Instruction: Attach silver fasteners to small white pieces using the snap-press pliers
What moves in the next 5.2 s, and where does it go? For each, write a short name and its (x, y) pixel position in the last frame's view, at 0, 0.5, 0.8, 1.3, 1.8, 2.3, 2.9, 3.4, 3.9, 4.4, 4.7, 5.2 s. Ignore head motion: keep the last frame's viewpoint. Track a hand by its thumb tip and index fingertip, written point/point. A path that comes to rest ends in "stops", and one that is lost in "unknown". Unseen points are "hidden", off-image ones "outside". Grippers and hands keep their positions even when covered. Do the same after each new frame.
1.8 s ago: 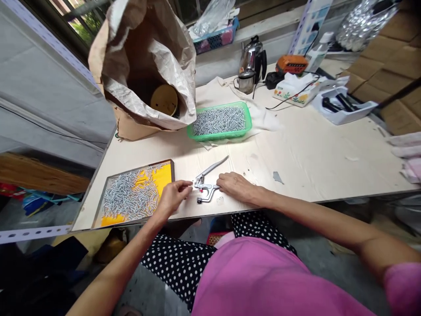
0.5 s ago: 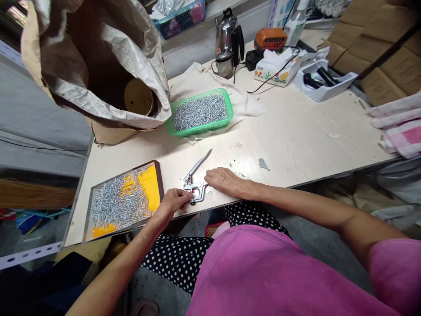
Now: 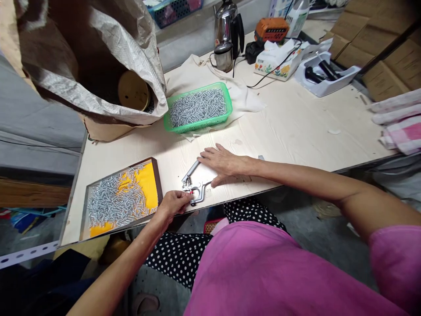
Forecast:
silver snap-press pliers: (195, 183) (196, 184) (204, 177) (206, 175) (195, 184) (194, 171) (187, 186) stops
left hand: (199, 195)/(189, 203) (192, 193)/(188, 201) (208, 183)/(204, 165) (207, 177)/(205, 175) (227, 196)/(223, 178) (231, 199)/(224, 182) (170, 179)/(175, 175) (137, 175)/(139, 180) (140, 192)/(141, 192) (124, 200)/(124, 202) (129, 202)/(131, 203) (133, 198)/(136, 199)
right hand: (211, 185)/(198, 162) (210, 182)/(200, 167) (212, 185)/(201, 165) (210, 174)/(212, 174) (207, 159)/(206, 158) (188, 197)/(192, 196) (167, 130)/(163, 130) (171, 152)/(167, 151) (132, 193)/(138, 190) (127, 200)/(129, 200) (129, 201)/(132, 195) (139, 196)/(139, 198)

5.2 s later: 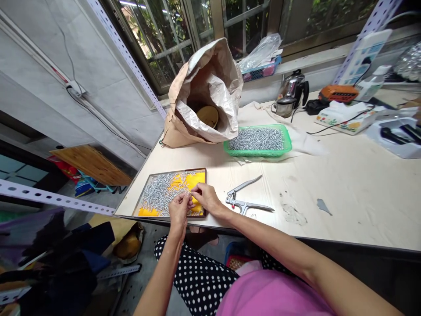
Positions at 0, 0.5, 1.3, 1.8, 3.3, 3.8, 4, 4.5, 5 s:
silver snap-press pliers: (239, 199) (241, 198) (246, 197) (247, 196) (262, 201) (264, 196) (263, 194) (246, 197) (248, 189)
left hand: (192, 191)/(189, 195) (227, 203)/(225, 208) (241, 209)/(231, 215) (240, 212)/(233, 215) (257, 210)/(256, 191) (258, 199)/(255, 198) (257, 200)/(255, 189) (278, 224)/(275, 205) (198, 183)/(200, 186)
right hand: (191, 193)/(192, 195) (252, 203)/(250, 203) (259, 203)/(259, 208) (260, 203)/(259, 209) (261, 210)/(257, 196) (258, 198)/(258, 199) (259, 200)/(259, 190) (251, 179)/(249, 179) (226, 210)/(226, 213)

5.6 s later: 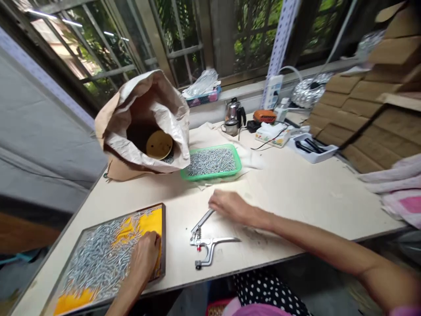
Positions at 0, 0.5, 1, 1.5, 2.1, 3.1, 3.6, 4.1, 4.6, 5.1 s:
silver snap-press pliers: (207, 239) (209, 240) (209, 243) (210, 242) (213, 240) (218, 241) (227, 233) (215, 238) (207, 247) (201, 233)
left hand: (156, 237)/(157, 242) (148, 245)/(155, 245) (152, 250)/(157, 250) (203, 251)/(198, 259) (207, 253)/(198, 263) (214, 248)/(209, 232) (223, 237)/(220, 228) (229, 245)/(226, 226) (249, 267)/(239, 241) (254, 285)/(243, 259)
right hand: (212, 204)/(214, 206) (225, 241)/(221, 243) (223, 237)/(223, 240) (222, 236)/(221, 239) (221, 241)/(219, 235) (223, 240)/(209, 218) (228, 234)/(228, 228) (226, 226)/(225, 216) (202, 251)/(202, 250) (195, 265)/(199, 265)

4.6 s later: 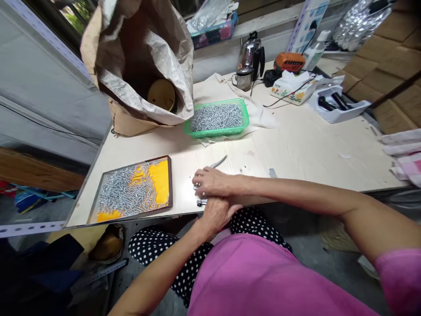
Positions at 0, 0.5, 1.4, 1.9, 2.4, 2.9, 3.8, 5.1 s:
silver snap-press pliers: (205, 186) (205, 177) (206, 187) (206, 186) (207, 185) (206, 186) (209, 185) (205, 186)
left hand: (241, 206)/(235, 189) (243, 218)/(237, 201) (159, 175)/(161, 176) (201, 193)/(197, 198) (202, 194)/(196, 201) (204, 197)/(198, 202) (210, 192)/(206, 184) (236, 203)/(233, 185)
right hand: (202, 193)/(202, 193) (196, 202)/(199, 202) (217, 191)/(218, 190) (218, 188)/(219, 189) (218, 188)/(219, 189) (218, 189)/(219, 188) (217, 189)/(212, 171) (220, 166)/(219, 165)

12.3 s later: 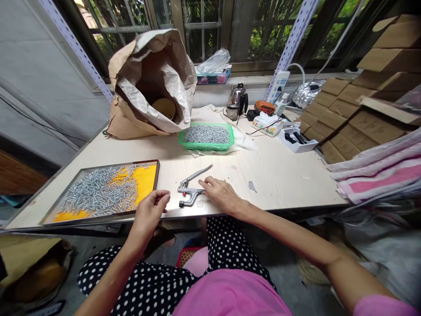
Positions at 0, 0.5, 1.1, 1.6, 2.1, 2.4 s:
silver snap-press pliers: (192, 189) (189, 191) (184, 193) stops
left hand: (173, 195)/(169, 196) (186, 193)/(181, 199) (191, 199)/(180, 205) (192, 199)/(179, 203) (192, 199)/(178, 203) (187, 195)/(178, 204)
right hand: (204, 190)/(199, 183) (204, 192)/(204, 193) (201, 190)/(200, 192) (204, 194)/(197, 170) (204, 192)/(200, 175) (204, 191)/(204, 180)

